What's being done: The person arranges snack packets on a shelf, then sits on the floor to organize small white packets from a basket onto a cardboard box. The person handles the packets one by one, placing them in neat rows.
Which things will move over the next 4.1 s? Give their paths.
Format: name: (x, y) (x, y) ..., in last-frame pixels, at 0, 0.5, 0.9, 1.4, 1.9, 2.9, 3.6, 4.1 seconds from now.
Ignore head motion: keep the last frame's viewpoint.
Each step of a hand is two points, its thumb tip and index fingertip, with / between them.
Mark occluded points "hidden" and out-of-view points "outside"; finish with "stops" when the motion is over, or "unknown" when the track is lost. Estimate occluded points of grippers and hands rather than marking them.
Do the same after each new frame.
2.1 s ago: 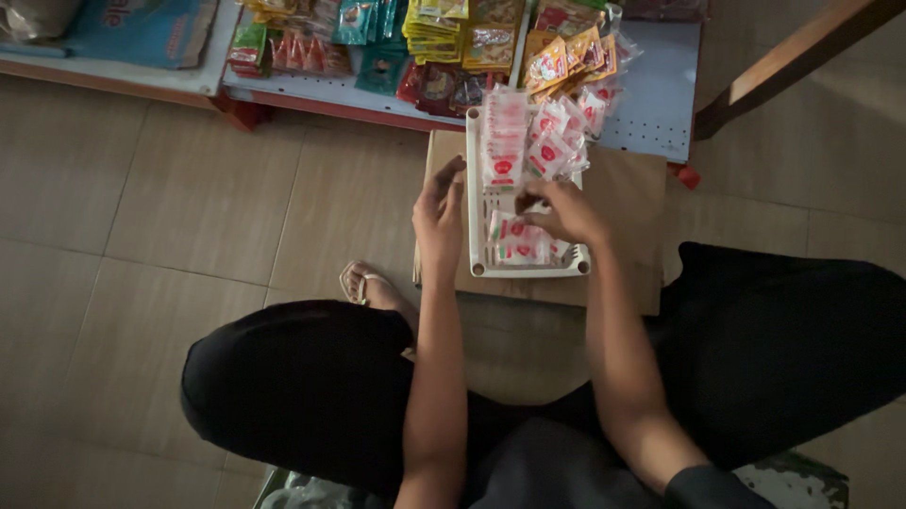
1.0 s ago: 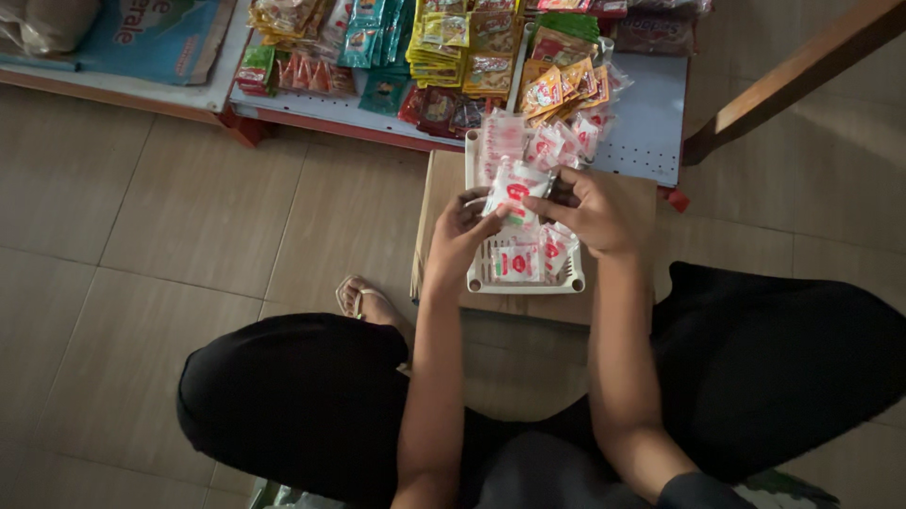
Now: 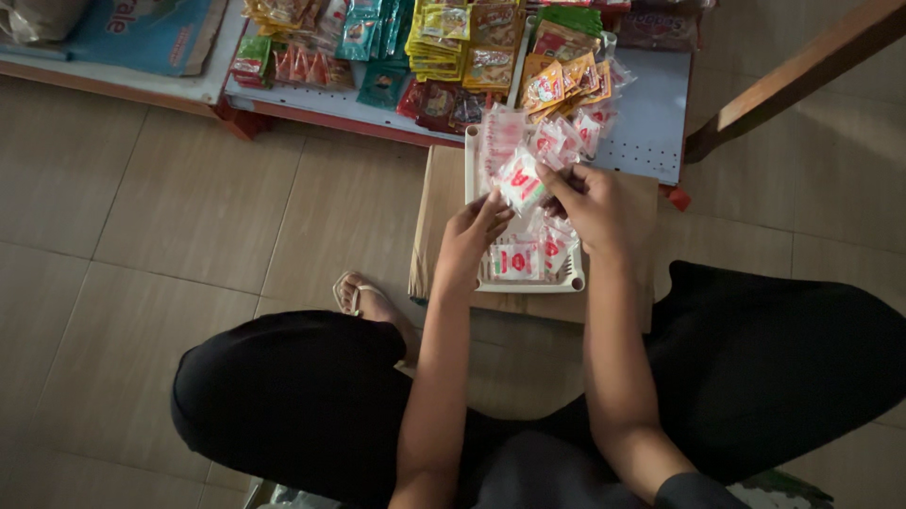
small white packet with red logo: (521, 182) (507, 180) (518, 186) (500, 195) stops
left hand: (490, 199)/(500, 196) (498, 206)/(494, 190) (497, 204)/(493, 191) (473, 218)/(461, 193) (472, 226)/(464, 198) (473, 227)/(463, 198) (487, 207)/(468, 161) (480, 211)/(456, 159)
right hand: (544, 173)/(545, 187) (519, 199)/(517, 193) (520, 197)/(518, 183) (502, 200)/(515, 199) (491, 217)/(530, 178) (489, 218)/(522, 176) (491, 213)/(529, 172) (492, 211)/(527, 174)

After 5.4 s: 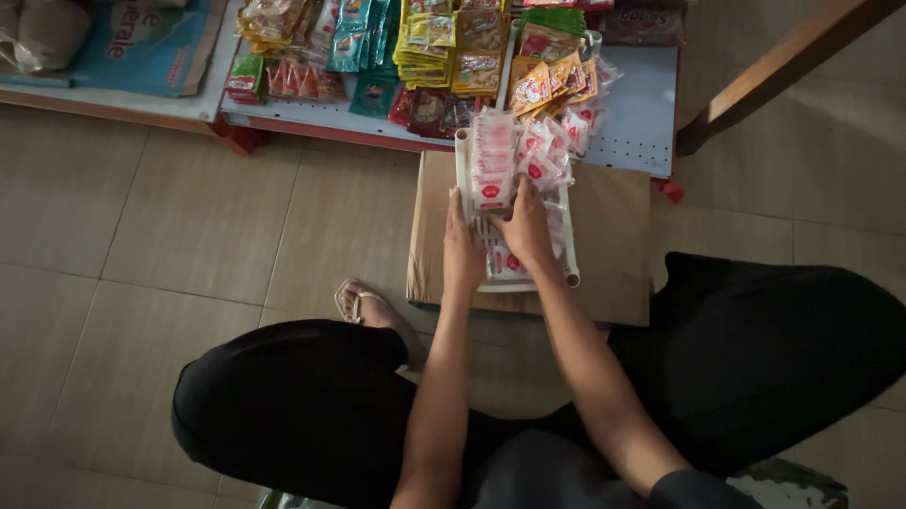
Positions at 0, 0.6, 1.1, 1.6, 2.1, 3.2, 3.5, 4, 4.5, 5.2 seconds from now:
small white packet with red logo: hidden hidden hidden hidden hidden hidden hidden (534, 174) (548, 160) (473, 180)
left hand: (471, 225)/(453, 187) (470, 221)/(455, 181) (479, 222)/(468, 186) (478, 228)/(500, 193) (480, 235)/(496, 195) (481, 239)/(497, 195) (481, 237)/(496, 193) (480, 231)/(494, 187) (452, 197)/(453, 171) (471, 198)/(465, 183)
right hand: (488, 216)/(523, 173) (489, 206)/(517, 173) (493, 207)/(525, 160) (504, 208)/(525, 162) (503, 203)/(530, 158) (513, 208)/(524, 175) (501, 209)/(522, 173) (512, 199)/(531, 160) (562, 160)/(567, 155) (539, 178)/(541, 175)

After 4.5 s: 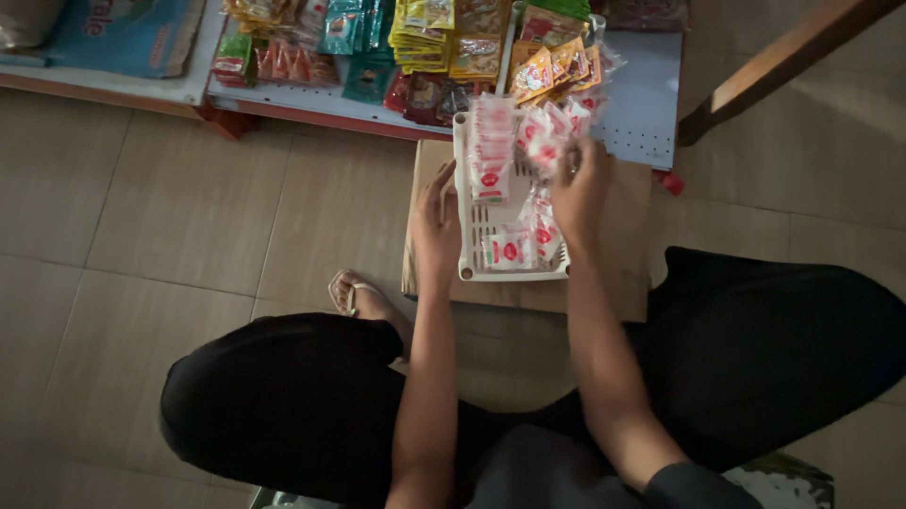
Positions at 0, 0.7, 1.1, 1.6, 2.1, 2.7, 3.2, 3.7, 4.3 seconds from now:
small white packet with red logo: (549, 153) (473, 173) (445, 168) (441, 168) (449, 166) (442, 169) stops
small white packet with red logo: (508, 252) (508, 252) (508, 252) (509, 224) (480, 214) (461, 198) (457, 199) (463, 193) (467, 189)
left hand: (450, 191)/(451, 163) (470, 192)/(464, 176) (441, 184)/(440, 177) (434, 184)/(437, 178) (437, 184)/(432, 171) (431, 184)/(437, 174) (443, 186)/(436, 181) (443, 185)/(439, 178) (452, 190)/(437, 180)
right hand: (564, 152)/(569, 147) (540, 172)/(542, 169) (509, 246)/(511, 218) (520, 214)/(530, 200) (510, 202)/(520, 192) (490, 175)/(497, 165) (481, 179)/(485, 164) (482, 179)/(489, 157) (490, 171)/(496, 157)

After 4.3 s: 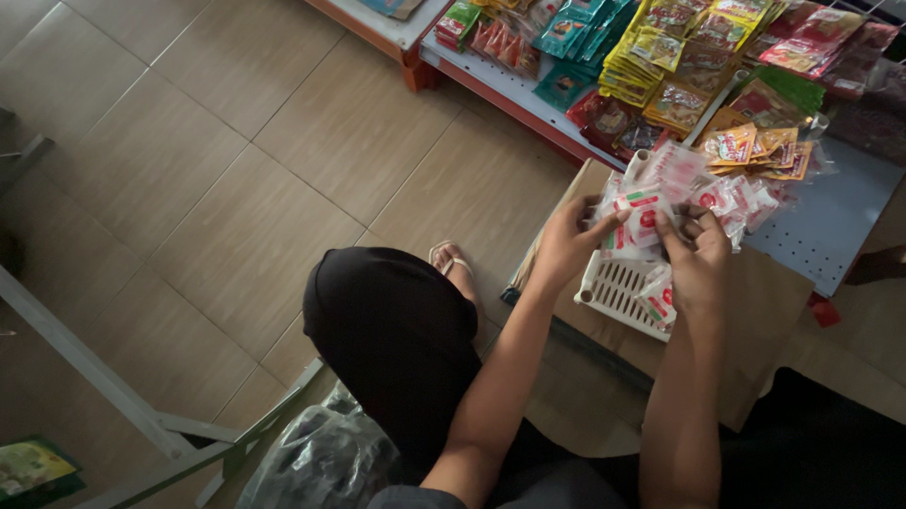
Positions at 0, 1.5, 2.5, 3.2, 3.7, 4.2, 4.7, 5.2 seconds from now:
small white packet with red logo: (616, 197) (645, 217) (587, 172) (593, 176) (597, 177) (598, 177) (593, 196) (597, 218)
small white packet with red logo: (643, 221) (696, 239) (679, 222) (651, 224) stops
small white packet with red logo: hidden hidden (603, 191) (606, 199) (610, 201) (610, 202) (607, 215) (607, 234)
left hand: (624, 215)/(605, 201) (648, 228)/(638, 203) (593, 193)/(580, 182) (601, 196)/(588, 186) (605, 198)/(594, 187) (606, 198)/(594, 189) (598, 214)/(587, 202) (601, 231)/(592, 221)
right hand: (662, 214)/(673, 205) (703, 229)/(706, 226) (694, 228)/(693, 212) (639, 238)/(688, 202) (628, 241)/(702, 201) (623, 246)/(692, 206) (622, 242)/(681, 215) (618, 245)/(680, 216)

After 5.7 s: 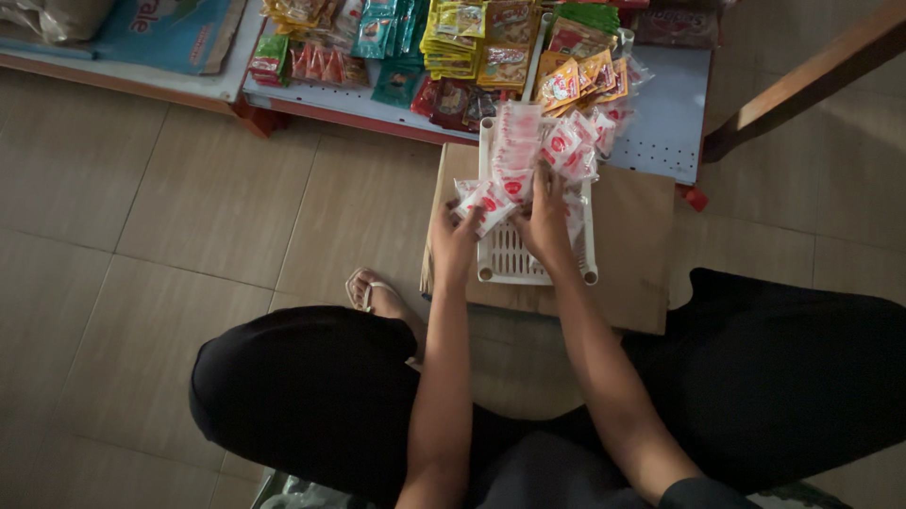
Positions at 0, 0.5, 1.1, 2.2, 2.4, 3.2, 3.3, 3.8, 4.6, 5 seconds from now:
small white packet with red logo: (471, 197) (483, 168) (459, 172) (523, 190) (517, 207) stops
small white packet with red logo: (487, 206) (503, 184) (516, 197) hidden hidden hidden hidden hidden hidden hidden
small white packet with red logo: (572, 219) (572, 219) (572, 219) (572, 219) (572, 219) (572, 219) (572, 219) (562, 246) (575, 234) (607, 205)
left hand: (480, 206)/(467, 198) (499, 192)/(481, 178) (448, 186)/(447, 178) (461, 183)/(477, 175) (448, 182)/(467, 178) (505, 208)/(513, 207) (505, 208)/(514, 208) (501, 209)/(502, 192) (503, 212)/(508, 195) (518, 212)/(515, 190)
right hand: (510, 214)/(542, 157) (544, 194)/(541, 183) (529, 192)/(536, 191) (536, 203)/(541, 200) (527, 214)/(537, 216) (525, 208)/(540, 202) (537, 209)/(546, 201) (553, 246)/(566, 188) (558, 237)/(571, 209) (568, 224)/(584, 200)

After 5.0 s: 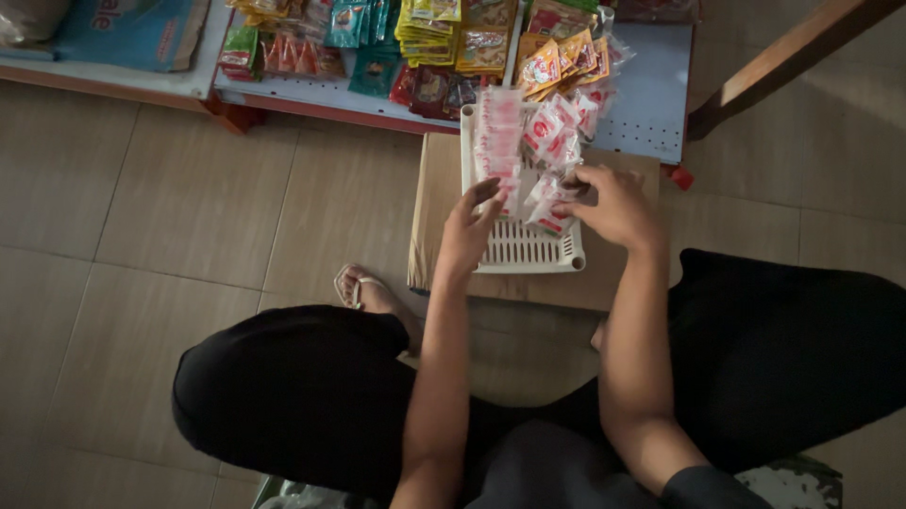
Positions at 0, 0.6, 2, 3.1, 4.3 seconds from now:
small white packet with red logo: (553, 209) (485, 180) (468, 162) (480, 169) (465, 160)
small white packet with red logo: hidden hidden (547, 215) (546, 124) (508, 177)
bunch of white and red packets: (552, 133) (550, 128) (556, 235) stops
left hand: (501, 201)/(497, 179) (485, 196)/(473, 187) (475, 178)/(463, 170) (474, 179)/(475, 174) (476, 191)/(461, 172)
right hand: (552, 211)/(568, 186) (542, 168)/(542, 154) (556, 209)/(560, 195) (565, 136)/(552, 126) (533, 162)/(531, 159)

